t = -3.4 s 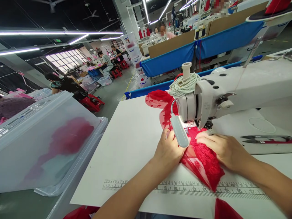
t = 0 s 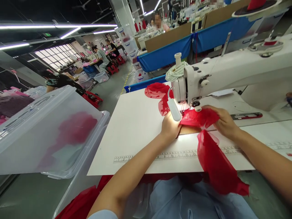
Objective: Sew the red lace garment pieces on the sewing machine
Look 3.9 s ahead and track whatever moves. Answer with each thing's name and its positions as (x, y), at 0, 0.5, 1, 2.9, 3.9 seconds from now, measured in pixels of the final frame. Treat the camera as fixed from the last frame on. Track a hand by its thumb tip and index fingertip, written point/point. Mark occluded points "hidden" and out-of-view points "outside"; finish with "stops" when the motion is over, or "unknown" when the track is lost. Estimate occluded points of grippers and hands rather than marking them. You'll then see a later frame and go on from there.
red lace garment: (196, 119) (193, 129) (192, 131) stops

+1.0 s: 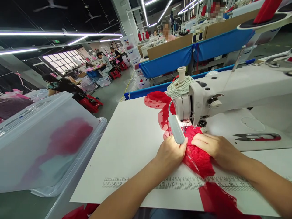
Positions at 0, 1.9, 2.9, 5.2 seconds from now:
red lace garment: (197, 152) (197, 151) (198, 153) (200, 140)
right hand: (202, 144)/(194, 150) (205, 142)/(200, 148) (202, 146)/(191, 144) unknown

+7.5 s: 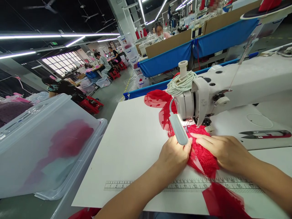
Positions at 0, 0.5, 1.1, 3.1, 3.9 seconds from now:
red lace garment: (201, 153) (201, 152) (201, 152) (198, 147) (197, 139)
left hand: (181, 145)/(187, 140) (182, 145)/(188, 140) (183, 147)/(190, 141) (184, 146)/(190, 139) (176, 142)/(186, 147)
right hand: (210, 145)/(198, 146) (208, 144)/(195, 142) (212, 145)/(197, 147) (212, 144)/(200, 144) (199, 138)/(208, 151)

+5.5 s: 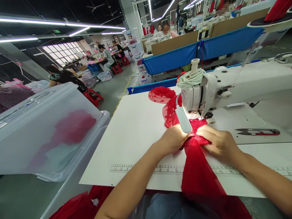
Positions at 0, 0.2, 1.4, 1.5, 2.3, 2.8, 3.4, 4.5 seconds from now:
left hand: (190, 133)/(186, 142) (183, 136)/(184, 143) (209, 152)/(192, 143) (212, 158)/(191, 143) (214, 159)/(191, 139) (211, 155)/(191, 136) (213, 163)/(192, 139) (206, 152)/(191, 131)
right hand: (199, 137)/(200, 139) (201, 133)/(204, 140) (218, 142)/(208, 143) (218, 142)/(207, 143) (217, 140)/(203, 139) (215, 137)/(202, 137) (216, 135)/(202, 136) (208, 130)/(201, 132)

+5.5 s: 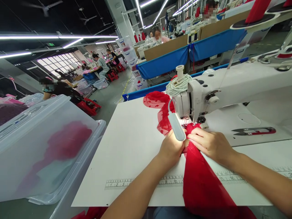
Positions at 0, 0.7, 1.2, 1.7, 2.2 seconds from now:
left hand: (181, 137)/(184, 141) (197, 155)/(186, 137) (199, 158)/(187, 136) (204, 159)/(188, 140) (201, 157)/(188, 138)
right hand: (193, 137)/(189, 138) (201, 133)/(198, 140) (199, 135)/(200, 143) (200, 136)/(197, 139) (201, 136)/(195, 139)

